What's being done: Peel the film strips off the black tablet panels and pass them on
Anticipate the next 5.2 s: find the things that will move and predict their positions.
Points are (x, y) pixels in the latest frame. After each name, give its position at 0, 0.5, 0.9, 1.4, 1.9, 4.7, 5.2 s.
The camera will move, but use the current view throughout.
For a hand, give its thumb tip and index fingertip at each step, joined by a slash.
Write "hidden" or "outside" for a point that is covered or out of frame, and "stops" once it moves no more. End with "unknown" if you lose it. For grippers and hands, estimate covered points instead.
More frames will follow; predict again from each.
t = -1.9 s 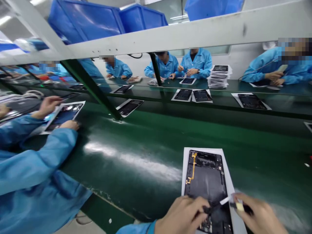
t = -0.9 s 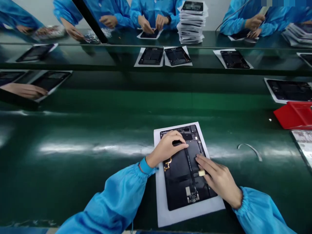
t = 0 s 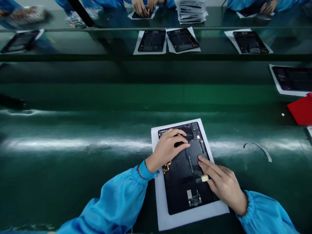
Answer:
black tablet panel on white sheet: (186, 168) (186, 168) (186, 168) (191, 168) (165, 80) hidden hidden
black tweezers with yellowish tape: (204, 178) (199, 184) (204, 153) (206, 149) (218, 139) (183, 120) (183, 120)
left hand: (189, 145)/(188, 145) (188, 142)/(188, 135) (146, 184)/(149, 166) (166, 178)/(164, 162) (148, 76)/(144, 75) (211, 138)/(218, 126) (212, 139)/(218, 125)
right hand: (213, 172)/(198, 164) (207, 173)/(188, 163) (204, 151)/(193, 141) (207, 145)/(200, 134) (216, 137)/(210, 130) (197, 127)/(199, 118) unknown

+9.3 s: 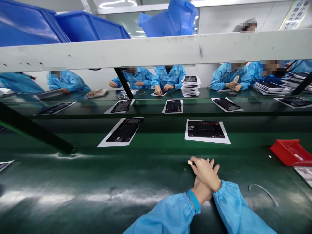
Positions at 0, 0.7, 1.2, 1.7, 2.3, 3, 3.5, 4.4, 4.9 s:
black tablet panel on white sheet: (206, 129) (206, 129) (206, 129) (206, 129) (206, 129) (201, 133) (192, 192) (196, 218) (196, 218)
black tweezers with yellowish tape: (190, 162) (190, 162) (190, 162) (200, 154) (204, 152) (207, 152) (220, 149) (233, 199) (231, 195)
left hand: (218, 180)/(220, 165) (217, 180)/(219, 165) (217, 179)/(220, 165) (212, 171)/(215, 165) (168, 133)/(164, 132) (177, 138)/(178, 138) (185, 222)/(182, 211) (206, 179)/(207, 174) (204, 186)/(205, 189)
right hand: (201, 168)/(202, 160) (200, 168)/(200, 160) (201, 168)/(202, 160) (201, 156)/(198, 153) (204, 152)/(200, 152) (207, 150)/(202, 152) (219, 146)/(213, 148) (217, 192)/(219, 195) (216, 188)/(217, 192)

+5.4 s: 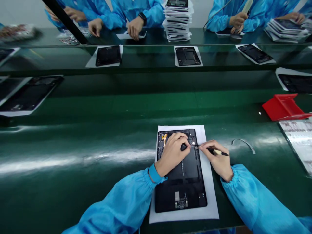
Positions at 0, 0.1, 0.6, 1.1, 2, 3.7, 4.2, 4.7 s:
black tweezers with yellowish tape: (216, 151) (215, 150) (212, 146) (214, 147) (228, 144) hidden hidden outside
left hand: (188, 146)/(189, 148) (188, 146)/(189, 149) (188, 146)/(189, 148) (188, 146)/(189, 148) (181, 148)/(181, 140) unknown
right hand: (201, 147)/(202, 149) (200, 146)/(201, 148) (197, 146)/(199, 148) (199, 146)/(201, 148) (223, 136)/(213, 143) (201, 213)/(202, 213) (201, 210)/(203, 218) (205, 224)/(198, 205)

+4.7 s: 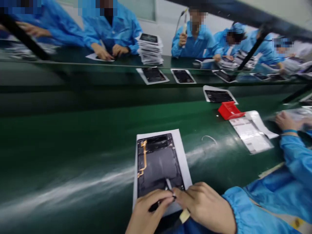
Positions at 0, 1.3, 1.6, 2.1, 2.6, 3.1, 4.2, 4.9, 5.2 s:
black tweezers with yellowish tape: (184, 216) (188, 219) (184, 217) (199, 165) (213, 143) (174, 174) (168, 160) (174, 151) (178, 149)
curled translucent film strip: (169, 185) (171, 188) (172, 187) (183, 178) (205, 139) (208, 140) stops
left hand: (171, 199)/(173, 202) (170, 209)/(178, 209) (172, 210)/(180, 206) unknown
right hand: (179, 200)/(174, 190) (184, 208)/(182, 212) (185, 206)/(185, 212) (200, 165)/(200, 171) (211, 143)/(211, 137) (178, 170)/(168, 166) (171, 158)/(159, 154) (175, 150)/(168, 145) (176, 148)/(169, 144)

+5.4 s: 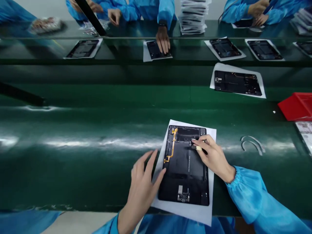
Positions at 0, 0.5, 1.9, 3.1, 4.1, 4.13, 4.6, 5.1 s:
black tablet panel on white sheet: (186, 164) (186, 163) (186, 163) (151, 97) (141, 81) stops
black tablet panel on white sheet: (237, 83) (237, 83) (237, 83) (237, 83) (208, 77) (209, 78) (197, 124) (191, 156)
black tweezers with yellowish tape: (198, 148) (200, 150) (200, 146) (210, 137) (208, 135) (209, 134) (219, 131) (237, 131)
left hand: (162, 169)/(158, 152) (185, 184)/(191, 169) (196, 173)/(191, 156) (141, 93)/(139, 94) (177, 80)/(176, 82) (177, 81)/(176, 82) (182, 141)/(178, 133) (192, 229)/(198, 228)
right hand: (198, 146)/(192, 142) (195, 148)/(191, 150) (196, 141)/(192, 139) (211, 136)/(208, 135) (210, 133)/(207, 134) (211, 133)/(207, 134) (215, 129)/(215, 121) (231, 128)/(221, 132)

